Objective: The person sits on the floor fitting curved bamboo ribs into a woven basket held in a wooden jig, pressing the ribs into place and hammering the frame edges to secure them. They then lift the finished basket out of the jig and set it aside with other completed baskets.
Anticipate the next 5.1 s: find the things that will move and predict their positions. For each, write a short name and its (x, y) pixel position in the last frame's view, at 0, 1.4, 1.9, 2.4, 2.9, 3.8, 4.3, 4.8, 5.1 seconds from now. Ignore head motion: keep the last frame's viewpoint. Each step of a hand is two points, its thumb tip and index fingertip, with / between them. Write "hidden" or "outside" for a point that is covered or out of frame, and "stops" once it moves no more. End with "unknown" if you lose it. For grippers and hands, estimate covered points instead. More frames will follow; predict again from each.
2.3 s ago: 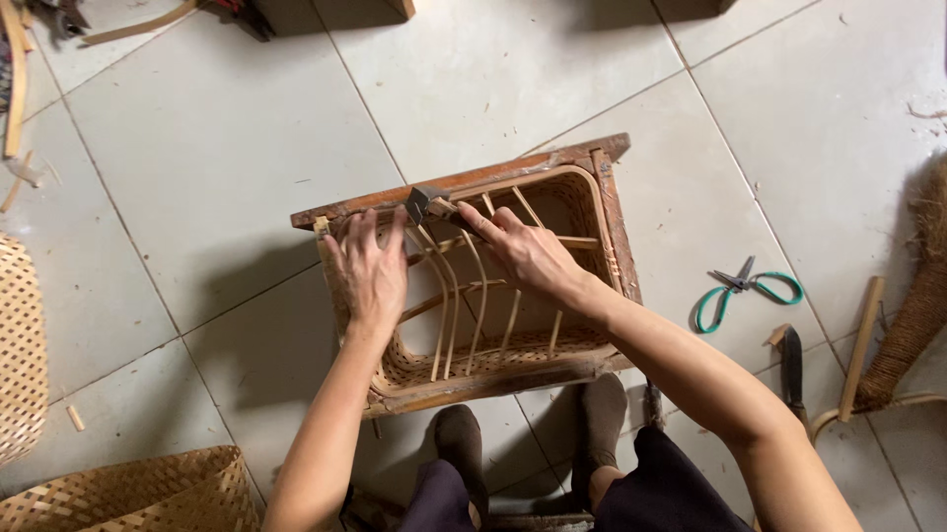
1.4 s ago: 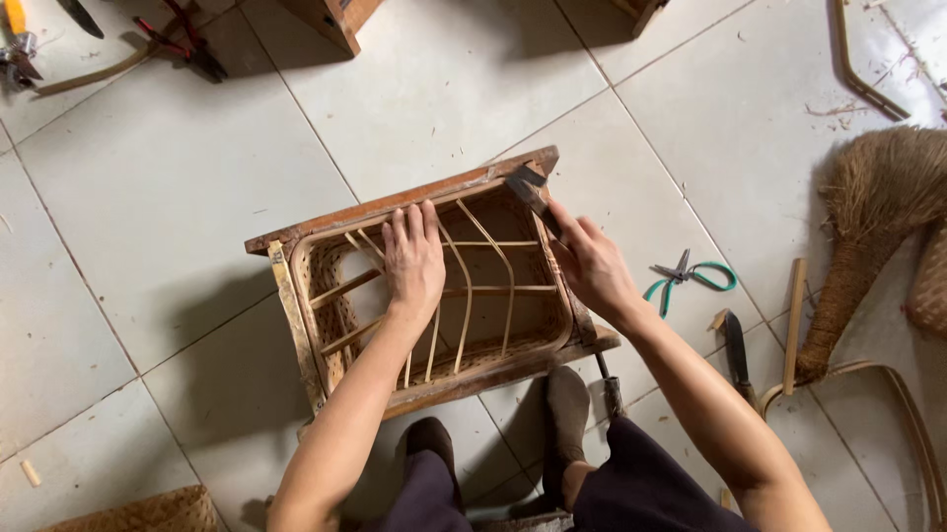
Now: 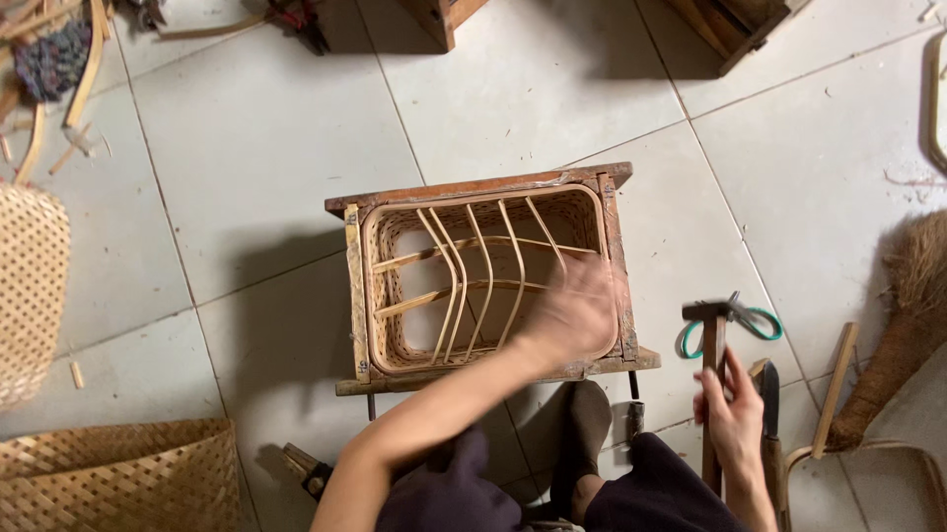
hammer with wooden handle: (713, 362) (697, 404) (898, 178) (876, 9) (780, 310) (804, 481) (826, 528) outside outside
orange-brown wooden jig with basket: (488, 281) hidden (328, 152) stops
weathered wooden jig with basket: hidden outside outside outside (759, 116) (672, 176) (597, 182) (543, 232) (541, 252)
right hand: (704, 375)/(724, 345) (654, 441)/(648, 422) (796, 265)/(774, 274) (793, 72)/(781, 99) (652, 365)/(649, 374) (707, 497)/(713, 501) (702, 503)/(706, 502) outside/(709, 519) outside

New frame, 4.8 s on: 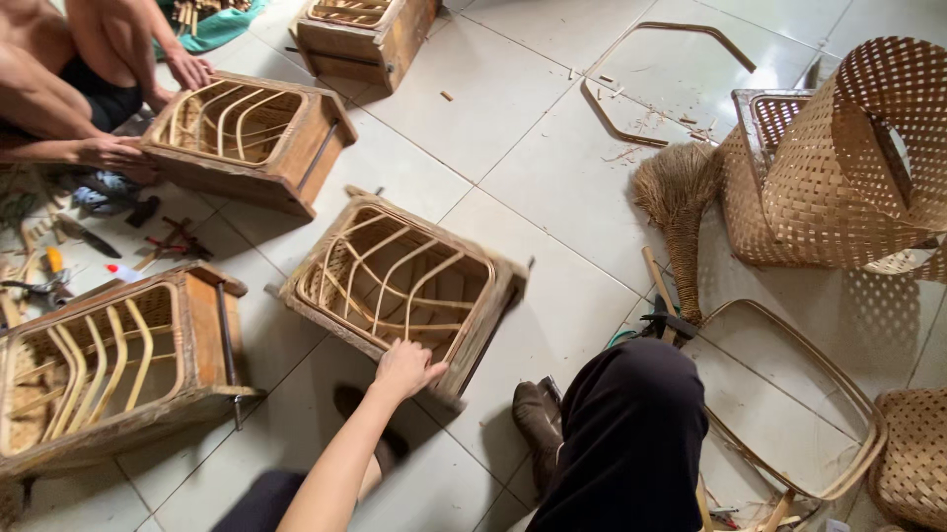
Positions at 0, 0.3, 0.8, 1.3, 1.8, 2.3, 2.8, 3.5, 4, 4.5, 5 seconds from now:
weathered wooden jig with basket: (400, 291) (398, 301) (412, 320) (454, 341) (460, 341) (464, 341) (464, 336) (433, 363) (419, 355) (454, 369) (461, 358)
bunch of curved bamboo ribs: (394, 278) (394, 278) (394, 278) (466, 318) (476, 340) (480, 341) (480, 305) (451, 337) (416, 329) (431, 379) (477, 343)
left hand: (446, 366)/(425, 362) (475, 353)/(466, 324) (466, 404)/(470, 371) (464, 438)/(459, 417) (428, 428)/(392, 410) (418, 382)/(390, 368) (416, 374)/(390, 362) (393, 417)/(364, 408) (383, 405)/(353, 402) (403, 393)/(381, 392) (410, 377)/(381, 370)
right hand: (652, 455)/(656, 440) (635, 475)/(639, 460) (686, 463)/(692, 449) (427, 391)/(429, 369) (411, 394)/(421, 392) (400, 377)/(424, 356) (415, 329)/(414, 310) (369, 376)/(393, 357) (363, 325)/(376, 299) (381, 330)/(383, 326) (440, 280)/(448, 280)

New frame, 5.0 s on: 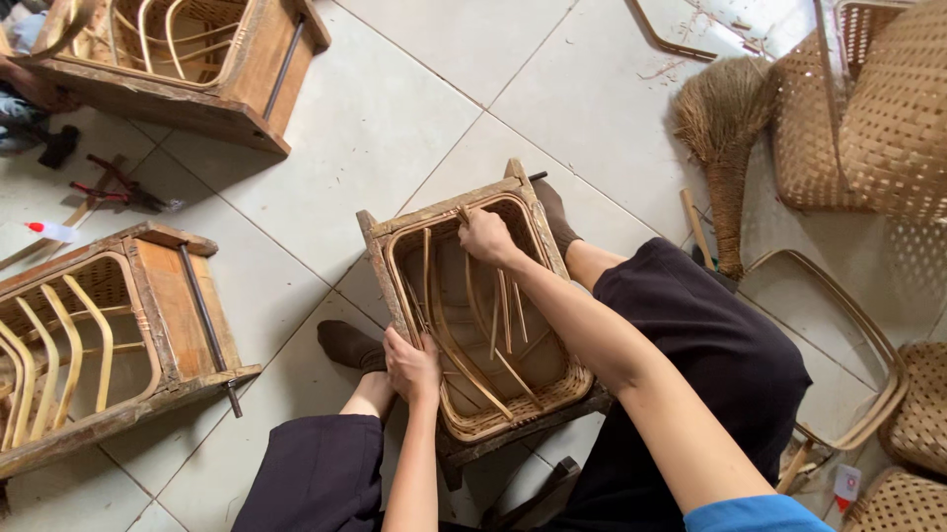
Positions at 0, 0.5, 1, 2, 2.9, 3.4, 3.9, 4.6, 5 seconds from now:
weathered wooden jig with basket: (481, 313) (489, 304) (483, 306) (501, 300) (495, 307) (489, 310) (486, 309) (490, 304) (488, 300)
bunch of curved bamboo ribs: (488, 288) (475, 295) (468, 294) (328, 163) (155, 202) stops
pair of long bamboo strips: hidden hidden hidden (482, 310) (490, 310) (487, 311) (506, 305) (472, 309) (462, 308)
left hand: (422, 332)/(388, 326) (418, 311)/(392, 313) (441, 309)/(420, 282) (445, 293)/(398, 281) (433, 299)/(385, 287) (421, 305)/(376, 291) (420, 304)/(377, 290) (422, 298)/(379, 285) (420, 296)/(378, 282)
right hand: (452, 224)/(459, 223) (421, 239)/(438, 235) (393, 256)/(386, 242) (362, 194)/(373, 194) (473, 257)/(483, 267) (467, 273)/(477, 281) (490, 253)/(483, 230) (447, 299)/(458, 293) (443, 278)/(437, 247)

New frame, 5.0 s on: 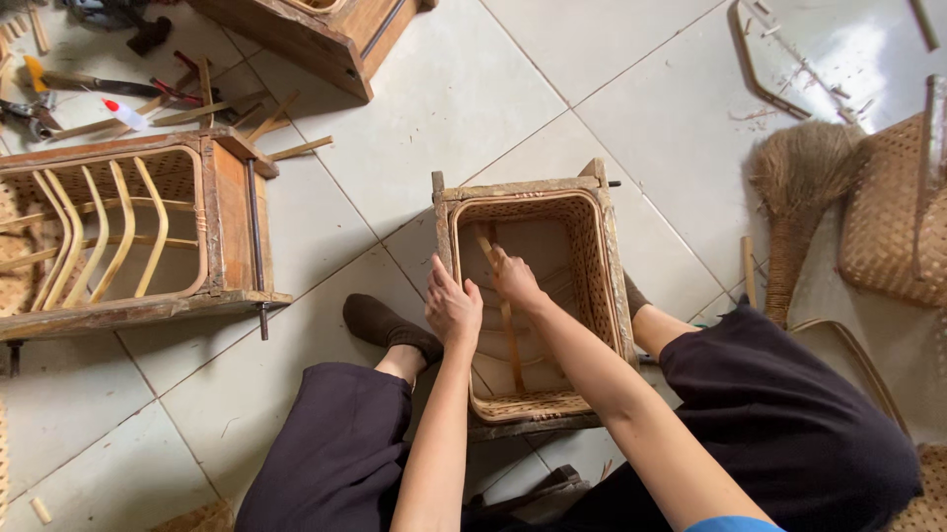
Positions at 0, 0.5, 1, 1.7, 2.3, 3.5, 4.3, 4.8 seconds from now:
weathered wooden jig with basket: (533, 303) (531, 301) (528, 303) (521, 308) (513, 314) (520, 316) (513, 316) (500, 321)
pair of long bamboo strips: (503, 303) (505, 281) (659, 227) (662, 282) stops
bunch of short bamboo strips: (525, 328) (525, 328) (525, 328) (516, 341) (515, 329) (519, 303) (689, 252) (689, 252)
left hand: (467, 281)/(431, 256) (468, 280)/(431, 257) (464, 284)/(426, 259) (461, 295)/(423, 270) (458, 296)/(419, 271) (457, 295)/(420, 270) (629, 415)/(575, 411) (623, 418)/(571, 415)
right hand: (491, 269)/(494, 237) (506, 260)/(506, 235) (644, 217)/(644, 189) (508, 388)/(509, 389) (494, 348)/(489, 339) (493, 327)/(498, 325) (645, 255)/(654, 229) (556, 350)/(541, 323)

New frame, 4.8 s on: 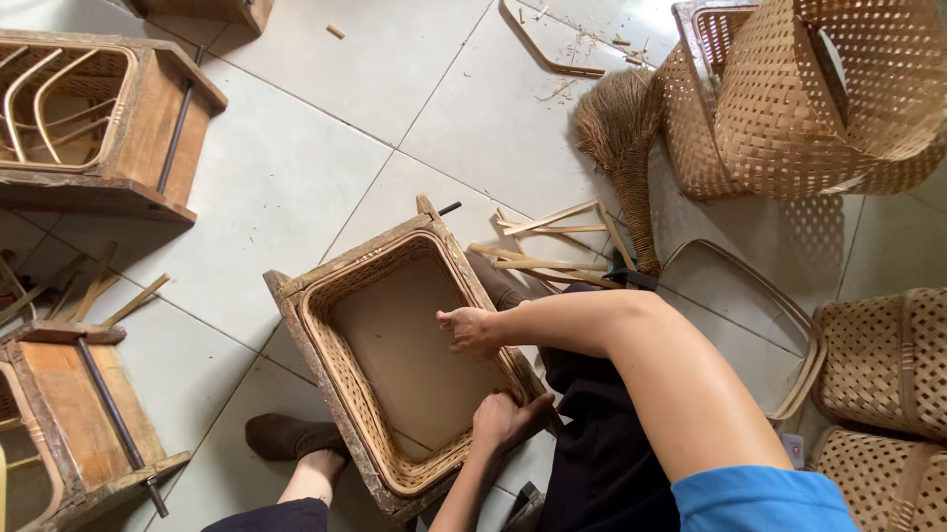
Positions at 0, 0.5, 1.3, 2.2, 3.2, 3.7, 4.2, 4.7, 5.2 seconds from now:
weathered wooden jig with basket: (407, 362) (420, 351) (418, 324) (326, 407) (359, 415) (363, 415) (367, 392) (374, 397) (380, 406)
dark metal socket wrench: hidden hidden hidden (547, 355) (440, 259) (436, 271) (432, 271) (445, 258) (441, 252)
thin rectangular bamboo hoop: (407, 362) (421, 340) hidden (553, 235) stops
left hand: (550, 400)/(511, 418) (539, 376)/(507, 393) (507, 396)/(480, 359) (447, 511)/(442, 475) (239, 346)/(216, 353) (255, 352)/(265, 363) (259, 351)/(274, 362) (261, 347)/(273, 353) (262, 341)/(266, 346)
right hand: (471, 364)/(448, 345) (451, 330)/(446, 321) unknown

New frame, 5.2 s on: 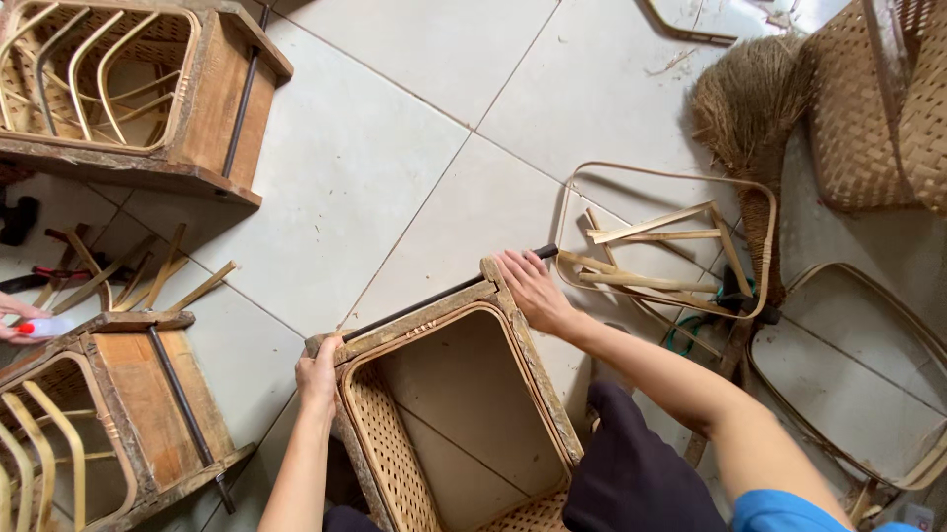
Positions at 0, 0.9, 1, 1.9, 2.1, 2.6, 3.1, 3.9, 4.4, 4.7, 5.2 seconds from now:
weathered wooden jig with basket: (451, 414) (431, 431) (430, 431) (425, 434) (425, 433) (429, 431) (429, 431) (445, 424) (454, 420) stops
dark metal socket wrench: (533, 257) (530, 266) (528, 269) (530, 264) (530, 264) (529, 269) (527, 266) (536, 241) (409, 302) (405, 301) (412, 296)
left hand: (335, 337)/(337, 340) (312, 355)/(310, 367) (311, 355)/(309, 363) (307, 356)/(300, 354) (306, 355)/(297, 352) (308, 354)/(300, 352) (310, 353)/(302, 353) (321, 347)/(309, 340) (328, 335)/(324, 330) stops
right hand: (503, 291)/(494, 253) (496, 274)/(480, 243) (494, 274)/(477, 244) (491, 267)/(480, 255) (492, 271)/(481, 256) (492, 272)/(482, 260) (491, 263)/(484, 256) (534, 255)/(518, 243) (421, 306)/(394, 294) (423, 291)/(398, 288) (422, 296)/(404, 292)

